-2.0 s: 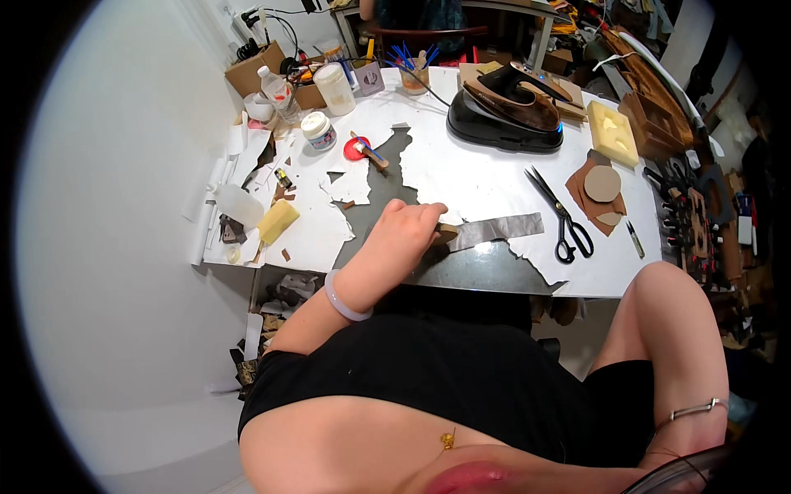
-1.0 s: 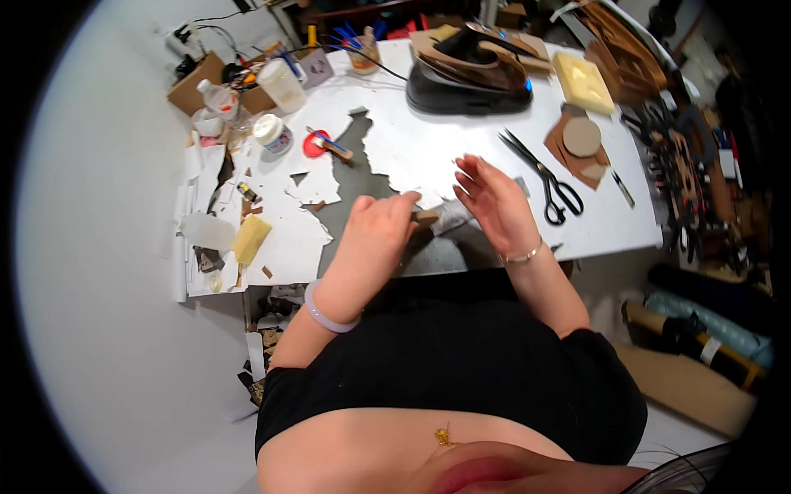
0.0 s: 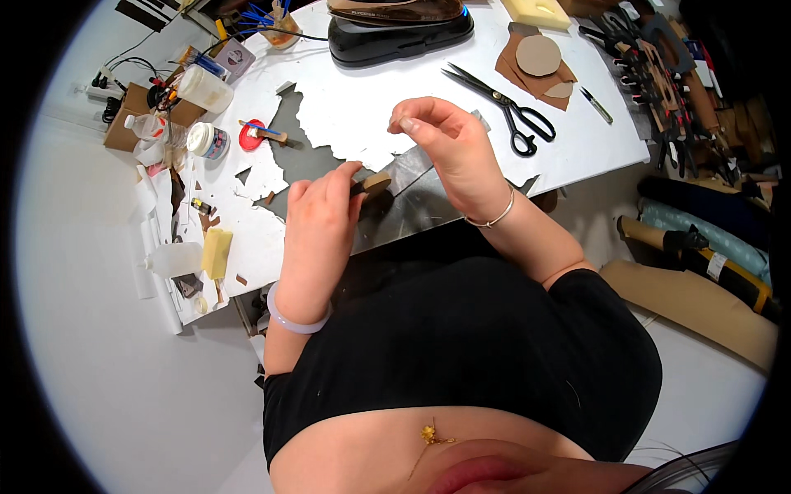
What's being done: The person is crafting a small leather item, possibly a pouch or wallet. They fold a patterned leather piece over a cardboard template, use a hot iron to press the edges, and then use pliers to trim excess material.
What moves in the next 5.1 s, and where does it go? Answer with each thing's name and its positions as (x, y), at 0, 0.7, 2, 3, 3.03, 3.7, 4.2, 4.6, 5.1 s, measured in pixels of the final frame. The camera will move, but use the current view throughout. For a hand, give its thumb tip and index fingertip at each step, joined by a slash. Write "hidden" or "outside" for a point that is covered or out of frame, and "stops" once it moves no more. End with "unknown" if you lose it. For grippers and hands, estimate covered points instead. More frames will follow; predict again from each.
thick oval cardboard template: (374, 184) hidden (354, 184) (353, 186) (354, 187) (360, 189) (358, 190) (360, 193) (360, 203)
grey floral-patterned leather piece with long strip: (405, 170) hidden (422, 147) (415, 146) (416, 146) (351, 193) (349, 194) (345, 199) (342, 211)
right hand: (405, 123)/(397, 124) (401, 122)/(390, 123) (383, 190)/(359, 188) (382, 191)/(358, 188) (382, 191)/(359, 189) (372, 192)/(354, 171) (369, 195)/(351, 174) (373, 198)/(351, 176) (373, 207)/(353, 190)

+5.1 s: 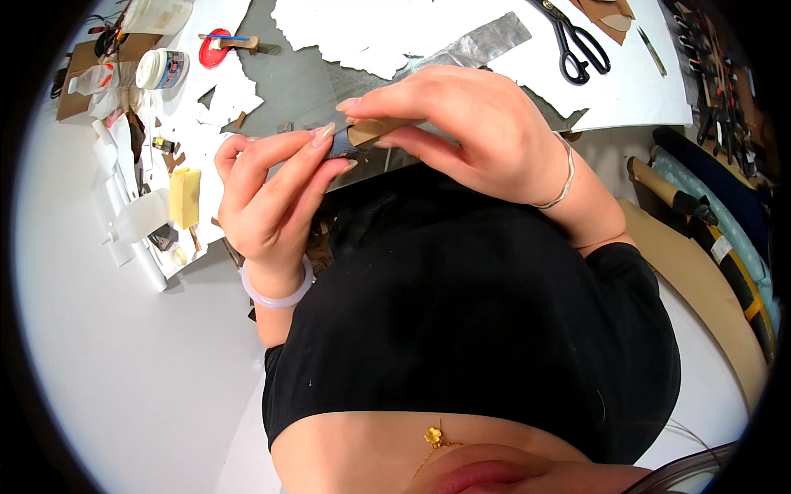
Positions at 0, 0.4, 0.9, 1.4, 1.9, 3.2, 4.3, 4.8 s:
thick oval cardboard template: (368, 130) (376, 129) (379, 148) (382, 163) (376, 153) (370, 115) (387, 117) (385, 108)
grey floral-patterned leather piece with long strip: (340, 143) (335, 165) (348, 161) (348, 161) (351, 163) (337, 140) (280, 162) (346, 178)
left hand: (343, 162)/(325, 134) (347, 161)/(337, 135) (356, 165)/(346, 143) (365, 170)/(349, 143) (357, 169)/(346, 152) (350, 146)/(333, 121) (267, 193)/(290, 139) (309, 182)/(310, 137)
right hand: (388, 137)/(359, 114) (402, 145)/(357, 148) (401, 149)/(373, 144) (397, 151)/(371, 149) (390, 155)/(380, 139) (387, 115)/(372, 93) (411, 83)/(394, 56) (397, 73)/(373, 57)

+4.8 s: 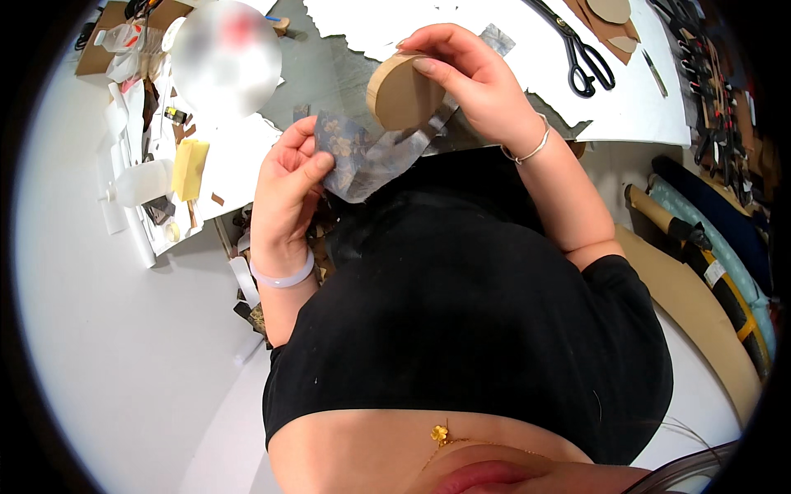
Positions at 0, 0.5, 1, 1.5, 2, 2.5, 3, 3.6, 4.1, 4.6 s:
thick oval cardboard template: (405, 93) (397, 83) (382, 87) (365, 92) (372, 85) (373, 83) (373, 82) (372, 83) (377, 85) (389, 76)
grey floral-patterned leather piece with long strip: (358, 158) (347, 156) (352, 144) (356, 139) (355, 128) (359, 128) (359, 125) (361, 125) (344, 113) (353, 97)
left hand: (323, 154)/(327, 115) (301, 136)/(317, 123) (295, 123)/(308, 112) (324, 105)/(329, 99) (344, 103)/(337, 88) (358, 110)/(348, 93) (358, 112)/(349, 92) (359, 113)/(351, 90) (365, 106)/(354, 84) (368, 95)/(364, 72)
right hand: (421, 61)/(400, 44) (425, 44)/(400, 25) (401, 64)/(388, 32) (379, 79)/(347, 67) (383, 79)/(358, 64) (385, 78)/(361, 59) (385, 80)/(362, 66) (385, 84)/(364, 72) (398, 76)/(372, 73) (408, 69)/(382, 62)

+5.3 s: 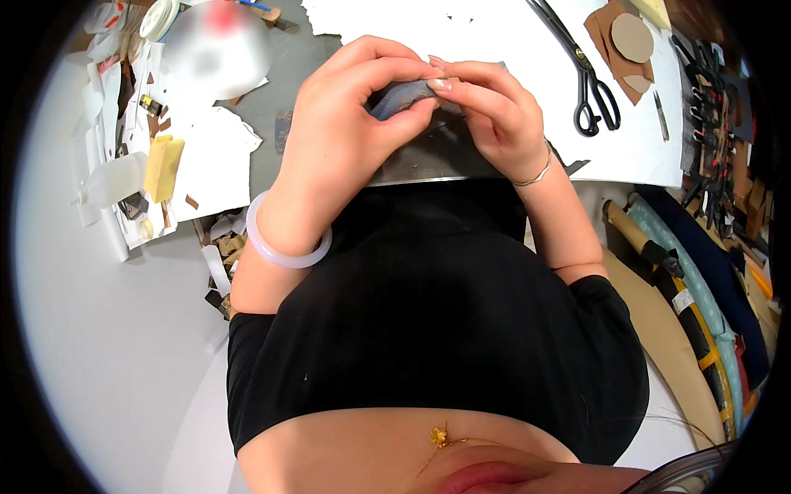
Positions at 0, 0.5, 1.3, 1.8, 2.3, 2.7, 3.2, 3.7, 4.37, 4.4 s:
grey floral-patterned leather piece with long strip: (403, 98) (420, 103) (409, 105) (396, 113) (400, 107) (396, 105) (400, 105) (407, 99) (399, 137) (398, 137)
left hand: (419, 100)/(424, 74) (397, 97)/(384, 41) (381, 75)/(374, 73) (389, 73)/(384, 73) (381, 66)/(379, 66) (379, 59)/(376, 63) (363, 52)/(355, 32) (410, 109)/(412, 77) (380, 108)/(393, 85) (380, 109)/(393, 84)
right hand: (459, 92)/(432, 82) (471, 96)/(457, 84) (465, 99)/(445, 89) (459, 100)/(436, 88) (455, 98)/(442, 78) (456, 99)/(440, 84) (455, 101)/(437, 88) (452, 100)/(435, 83) (429, 109)/(410, 89) (429, 109)/(409, 91)

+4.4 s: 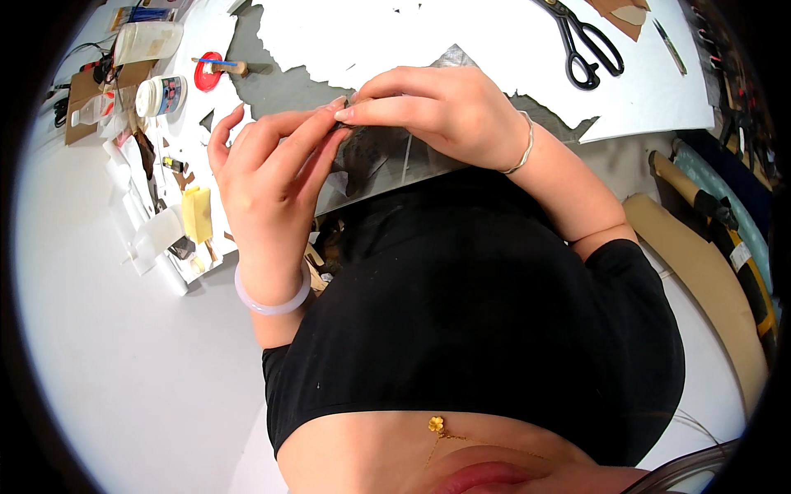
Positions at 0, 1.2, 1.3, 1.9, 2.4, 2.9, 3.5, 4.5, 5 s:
grey floral-patterned leather piece with long strip: (361, 154) (355, 144) (355, 144) (329, 133) (321, 133) (364, 156) (324, 153) (327, 138) (328, 131)

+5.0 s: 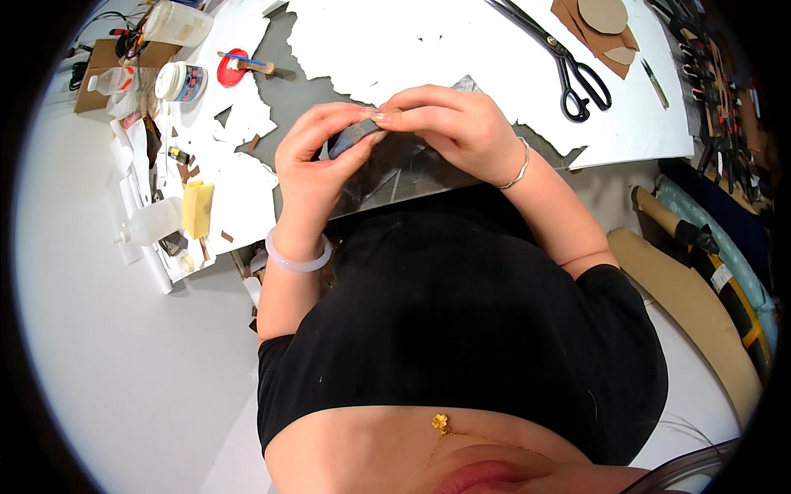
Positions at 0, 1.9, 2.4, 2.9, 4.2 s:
thick oval cardboard template: hidden (352, 228) (304, 157) (305, 160) (295, 151)
grey floral-patterned leather piece with long strip: (352, 136) (302, 214) (291, 190) (308, 193) (300, 190)
black and bronze cordless iron: hidden hidden (462, 108) (433, 162) (389, 148)
left hand: (366, 140)/(366, 115) (324, 229)/(323, 207) (308, 179)/(286, 170) (318, 176)/(296, 173) (313, 174)/(288, 169)

